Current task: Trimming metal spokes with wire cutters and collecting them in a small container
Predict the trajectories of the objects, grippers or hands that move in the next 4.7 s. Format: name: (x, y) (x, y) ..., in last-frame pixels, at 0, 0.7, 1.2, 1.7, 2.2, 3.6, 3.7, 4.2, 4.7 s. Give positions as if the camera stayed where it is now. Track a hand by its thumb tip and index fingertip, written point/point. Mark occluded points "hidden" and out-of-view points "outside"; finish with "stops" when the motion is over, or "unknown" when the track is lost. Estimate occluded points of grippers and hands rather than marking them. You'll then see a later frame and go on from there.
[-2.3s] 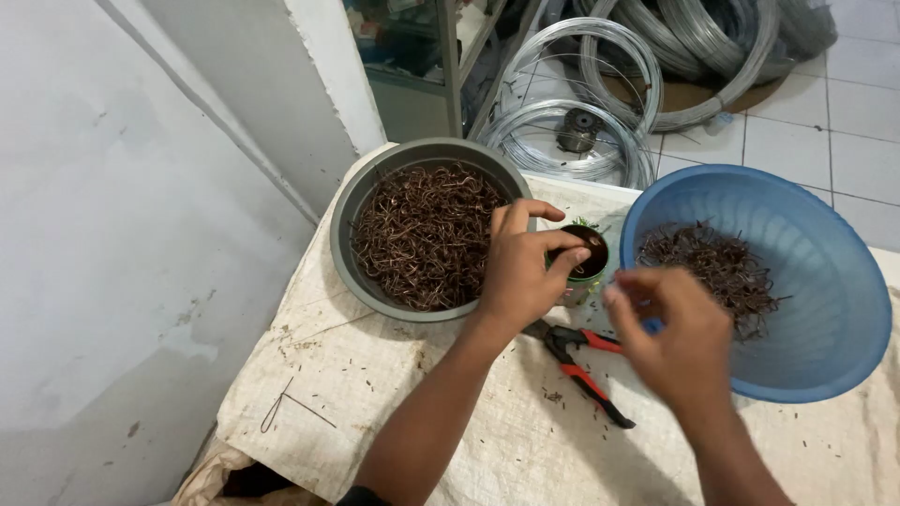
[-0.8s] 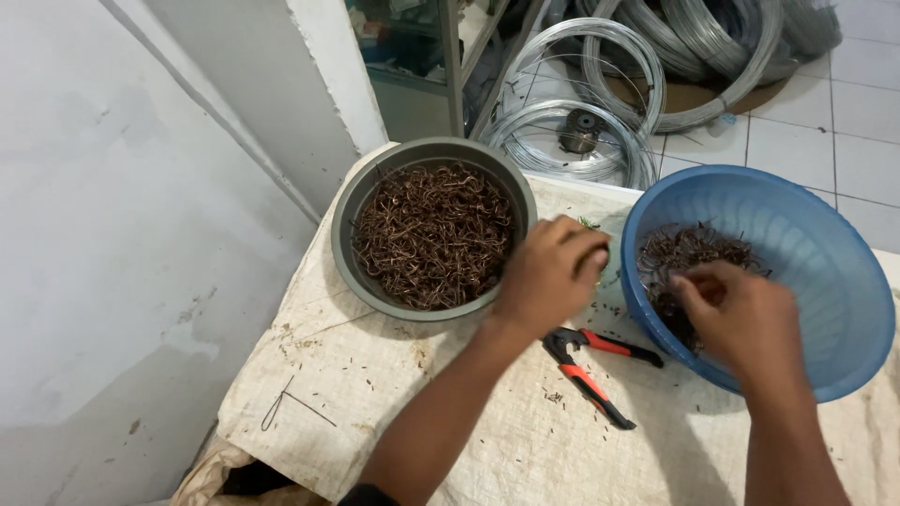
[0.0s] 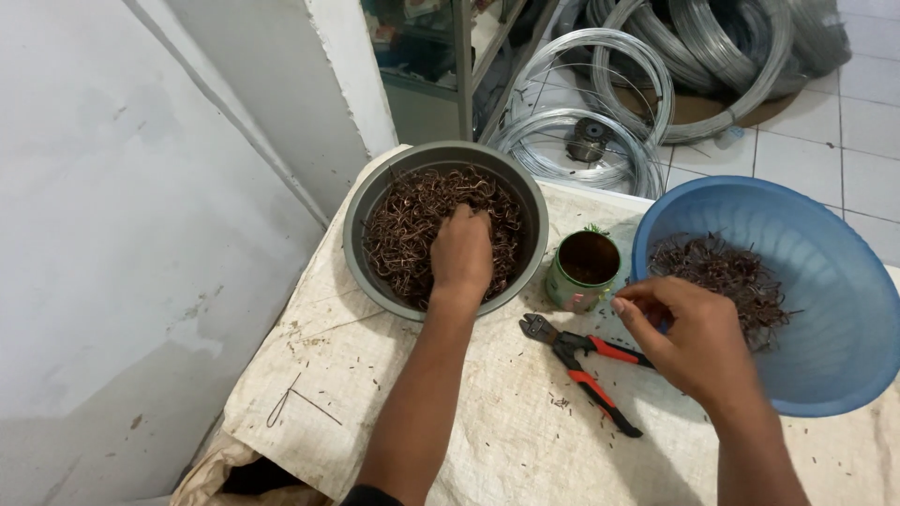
small bent copper-brown wire spoke: hidden hidden hidden hidden (560, 253) (630, 249) (632, 260) (631, 278) (625, 268)
left hand: (488, 241)/(487, 235) (478, 238)/(486, 214) (466, 234)/(482, 212) (475, 225)/(504, 203) (548, 243)/(571, 236) (633, 268)/(629, 246) (632, 270)/(630, 254) (620, 287)/(633, 269) (617, 281)/(621, 264)
right hand: (618, 306)/(619, 301) (613, 308)/(615, 302) (610, 310)/(609, 303) (593, 301)/(591, 297) (561, 272)/(565, 260) (631, 287)/(638, 265) (622, 290)/(631, 269) (645, 277)/(641, 267) (652, 284)/(652, 250)

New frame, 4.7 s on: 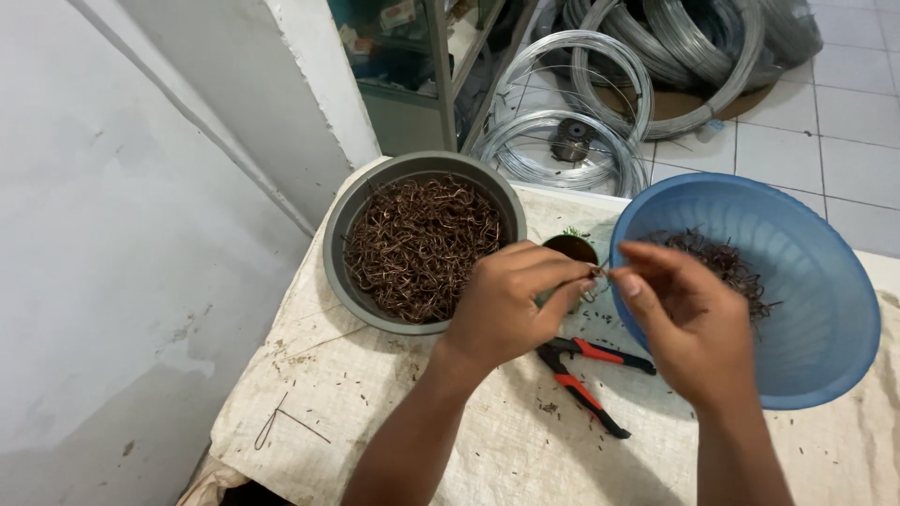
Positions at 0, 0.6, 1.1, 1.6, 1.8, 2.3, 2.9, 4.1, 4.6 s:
red and black wire cutters: (567, 361) (567, 360) (564, 350) (594, 356) (634, 352) (619, 350) (620, 349) (599, 326) (606, 323)
small bent copper-brown wire spoke: (596, 273) (576, 264) (577, 265) (571, 259) (579, 264) (596, 276) (598, 285) (576, 260) (570, 252)
left hand: (589, 285)/(592, 268) (575, 266)/(571, 245) (565, 268)/(570, 249) (569, 263)/(565, 241) (578, 268)/(574, 248) (594, 294)/(592, 279) (594, 297)/(594, 282) (567, 264)/(568, 270) (567, 255)/(564, 260)
right hand: (625, 286)/(624, 253) (574, 398)/(591, 342) (560, 376)/(591, 330) (597, 394)/(606, 342) (618, 387)/(611, 355) (602, 372)/(608, 328) (609, 377)/(607, 329) (592, 370)/(591, 367) (580, 349)/(604, 378)

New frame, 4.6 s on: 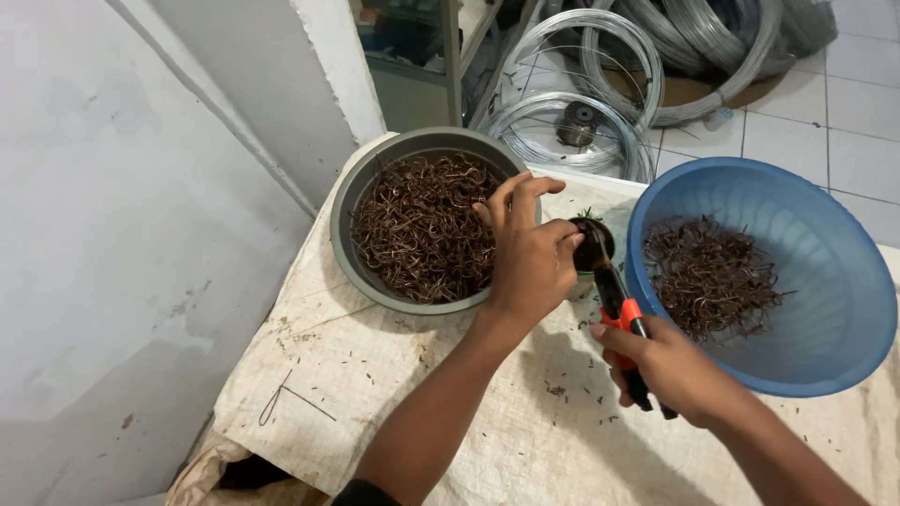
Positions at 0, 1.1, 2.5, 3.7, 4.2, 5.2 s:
red and black wire cutters: (617, 305) (638, 304) (630, 301) (625, 301) (638, 302) (640, 307)
right hand: (590, 331)/(613, 360) (631, 347)/(615, 351) (626, 346)/(619, 355) (621, 323)/(617, 348) stops

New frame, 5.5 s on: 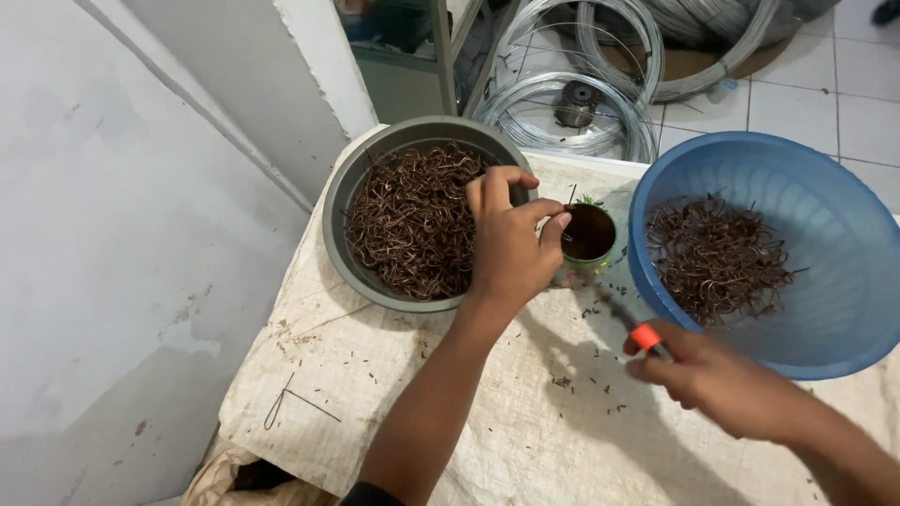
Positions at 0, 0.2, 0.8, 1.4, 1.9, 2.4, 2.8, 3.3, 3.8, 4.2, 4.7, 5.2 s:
red and black wire cutters: (633, 327) (588, 339) (560, 328) stops
small bent copper-brown wire spoke: (570, 205) (577, 218) (590, 229) (651, 253) (736, 256) hidden hidden hidden hidden hidden hidden hidden
small bent copper-brown wire spoke: hidden hidden hidden hidden hidden hidden hidden hidden hidden (472, 193) (578, 268) (620, 236)
left hand: (566, 217)/(563, 211) (574, 224)/(569, 217) (592, 240)/(584, 230) (644, 265)/(645, 249) (721, 274)/(720, 278) (717, 271)/(726, 272) (471, 217)/(483, 209) (430, 235)/(435, 225) (437, 231)/(436, 220) (472, 198)/(463, 188) (575, 269)/(571, 270) (615, 257)/(615, 227)
right hand: (630, 364)/(632, 371) (575, 364)/(608, 349) (558, 347)/(578, 305) (663, 256)/(666, 250) (744, 259)/(753, 252) (720, 276)/(742, 276) (714, 265)/(727, 268) (676, 290)/(680, 290) (670, 294)/(675, 294) (663, 288)/(666, 289) (589, 267)/(584, 264) (638, 234)/(627, 242)

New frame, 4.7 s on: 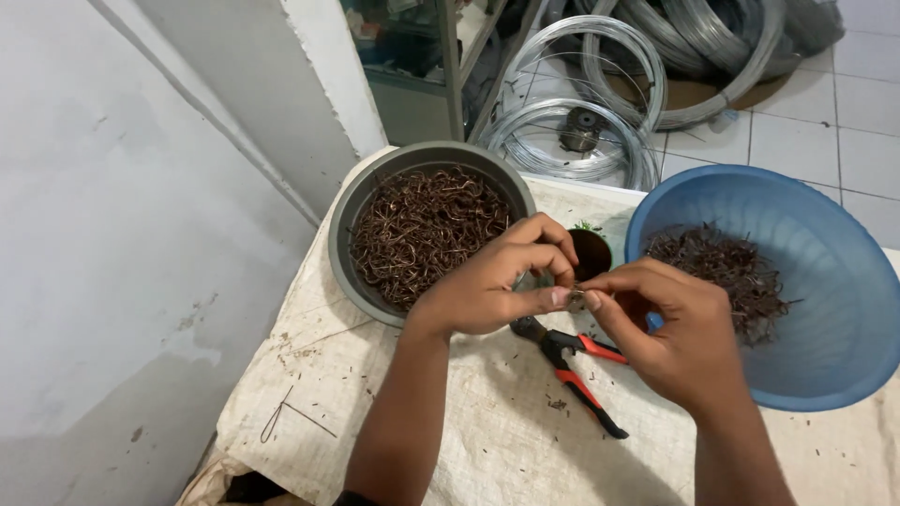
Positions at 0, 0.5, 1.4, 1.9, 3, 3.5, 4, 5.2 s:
red and black wire cutters: (570, 357) (570, 357) (570, 357) (567, 354) (613, 319) (606, 318) (606, 316) (632, 319)
small bent copper-brown wire spoke: (577, 295) (618, 266) (583, 237) (571, 228) (570, 244) (577, 249) stops
left hand: (574, 297)/(570, 297) (612, 287)/(613, 258) (577, 237)/(576, 225) (568, 231)/(563, 225) (569, 252)/(565, 247) (570, 262)/(575, 264) (577, 257)/(578, 263) (586, 262)/(583, 277)
right hand: (588, 295)/(583, 291) (636, 265)/(625, 272) (578, 343)/(577, 335) (568, 386)/(590, 333) (598, 358)/(604, 296) (599, 361)/(601, 296) (593, 349)/(586, 358) (621, 353)/(644, 367)

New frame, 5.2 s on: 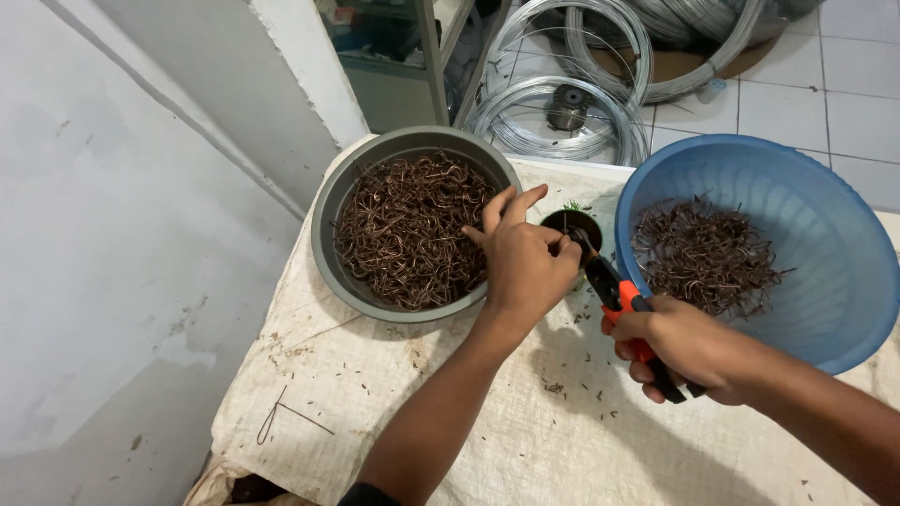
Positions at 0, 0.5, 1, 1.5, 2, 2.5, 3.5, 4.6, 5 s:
red and black wire cutters: (619, 299) (625, 285) (608, 345) (563, 345) stops
small bent copper-brown wire spoke: (567, 232) (566, 233) (547, 210) (566, 224) (573, 239) (629, 247) hidden hidden hidden
left hand: (571, 243)/(568, 258) (571, 243)/(567, 255) (544, 222)/(544, 223) (561, 230)/(558, 222) (571, 235)/(572, 227) (624, 258)/(628, 243) (694, 277)/(690, 283) (471, 223)/(482, 199) (513, 212)/(521, 200)
right hand: (610, 334)/(633, 346) (618, 320)/(643, 319) (600, 374)/(598, 363) (545, 376)/(570, 312) (577, 342)/(574, 319) (636, 257)/(643, 243) (707, 278)/(713, 274) (634, 301)/(641, 295) (614, 291)/(618, 283)

